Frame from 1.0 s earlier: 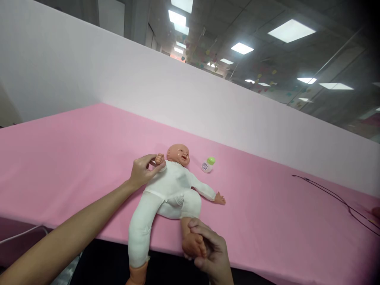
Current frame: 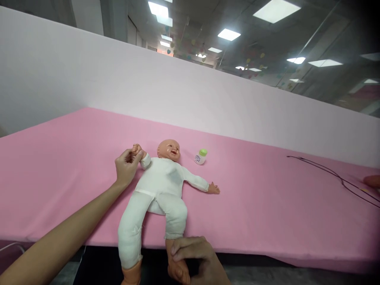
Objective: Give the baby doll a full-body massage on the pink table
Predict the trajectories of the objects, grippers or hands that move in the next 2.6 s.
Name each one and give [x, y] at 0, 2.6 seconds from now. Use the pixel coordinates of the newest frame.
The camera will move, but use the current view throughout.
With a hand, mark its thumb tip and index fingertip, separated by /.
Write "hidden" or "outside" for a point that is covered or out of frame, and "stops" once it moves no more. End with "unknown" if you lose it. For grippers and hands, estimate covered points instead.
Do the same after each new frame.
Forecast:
left hand: [141, 152]/[138, 158] [133, 153]/[133, 148]

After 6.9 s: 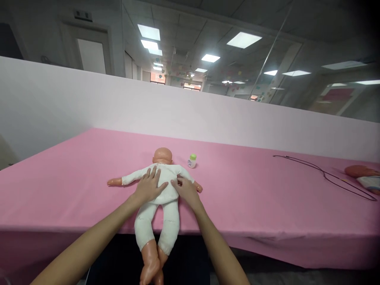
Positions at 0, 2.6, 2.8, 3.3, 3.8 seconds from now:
left hand: [167, 183]/[160, 170] [183, 139]/[195, 149] [174, 130]/[190, 137] [152, 130]/[166, 130] [157, 130]/[173, 130]
right hand: [172, 178]/[170, 180] [191, 155]/[190, 156] [175, 141]/[174, 136] [141, 164]/[157, 135] [143, 160]/[158, 133]

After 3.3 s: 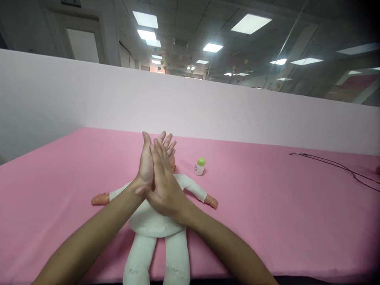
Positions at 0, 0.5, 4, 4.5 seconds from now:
left hand: [145, 131]/[166, 130] [152, 130]/[176, 129] [167, 197]/[166, 209] [153, 206]/[157, 216]
right hand: [128, 187]/[153, 138] [131, 179]/[154, 136] [173, 195]/[166, 206] [172, 206]/[165, 214]

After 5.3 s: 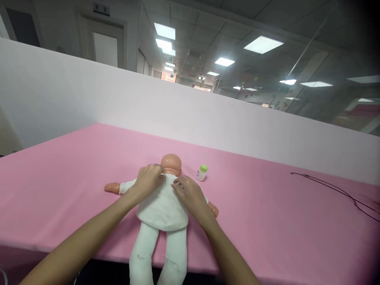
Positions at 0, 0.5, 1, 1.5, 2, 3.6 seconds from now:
left hand: [159, 177]/[159, 182] [161, 176]/[158, 180] [163, 186]/[159, 193] [163, 194]/[160, 201] [166, 200]/[158, 203] unknown
right hand: [174, 186]/[172, 186] [174, 180]/[172, 185] [171, 189]/[171, 196] [169, 195]/[167, 200] [166, 204]/[165, 202] [170, 227]/[165, 227]

